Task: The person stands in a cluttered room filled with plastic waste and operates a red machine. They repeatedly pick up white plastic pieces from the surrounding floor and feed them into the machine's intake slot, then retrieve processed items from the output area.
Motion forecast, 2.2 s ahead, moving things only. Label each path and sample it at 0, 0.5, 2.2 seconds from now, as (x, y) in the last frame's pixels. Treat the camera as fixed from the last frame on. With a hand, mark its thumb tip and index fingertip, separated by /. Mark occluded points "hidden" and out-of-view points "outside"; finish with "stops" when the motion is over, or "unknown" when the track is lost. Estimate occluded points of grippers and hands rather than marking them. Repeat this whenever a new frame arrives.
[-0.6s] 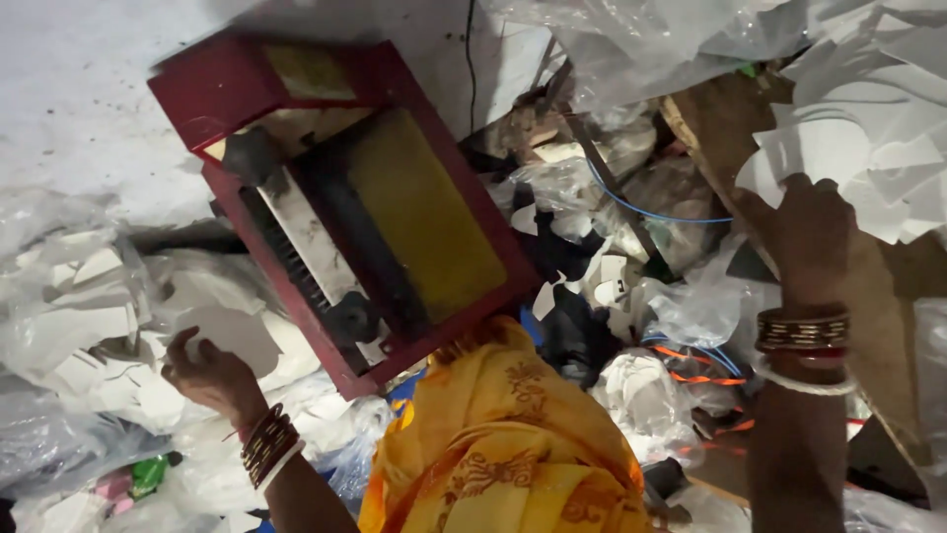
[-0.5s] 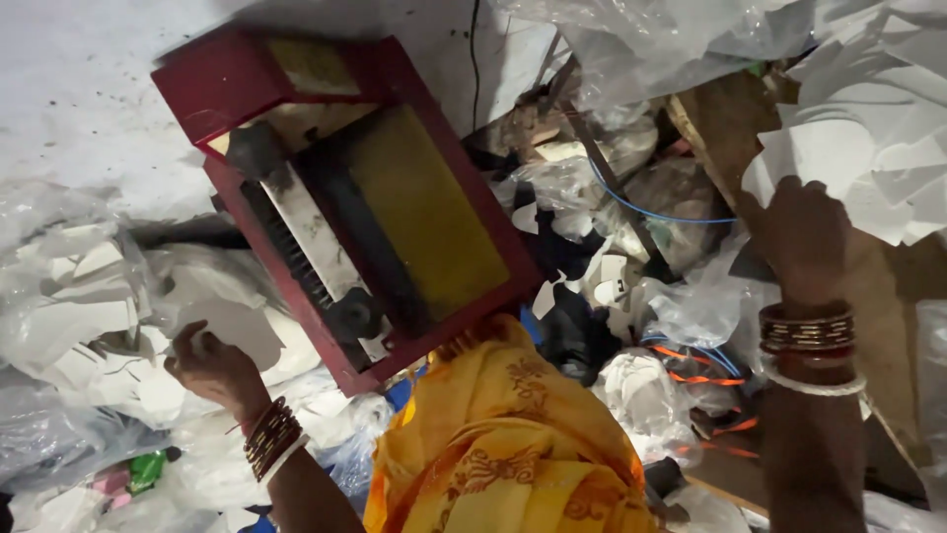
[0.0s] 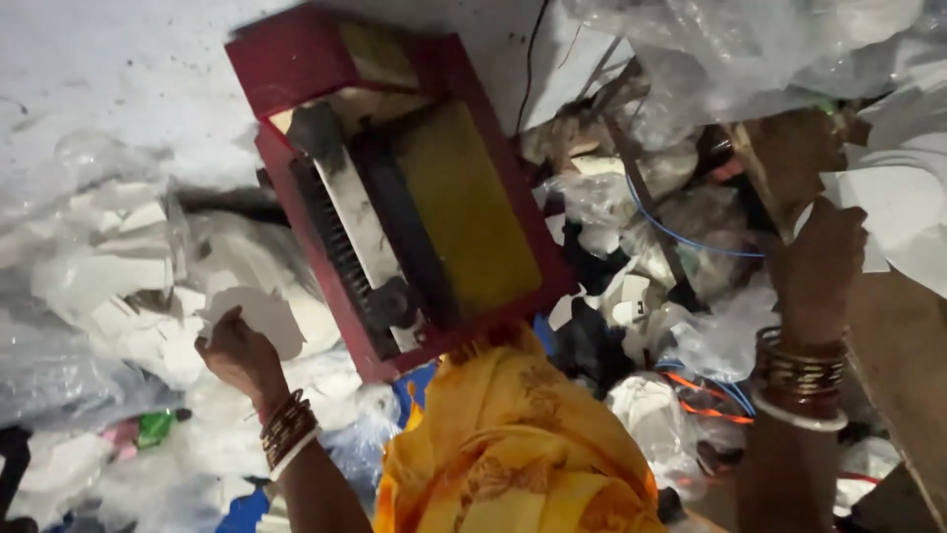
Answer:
rounded white plastic piece: (256, 323) (260, 303) (248, 301)
flat white plastic cutout: (882, 215) (676, 159) hidden
left hand: (235, 309)/(242, 300) (244, 295)/(256, 284) (232, 313)/(203, 306)
right hand: (791, 216)/(812, 217) (710, 188)/(716, 179) unknown

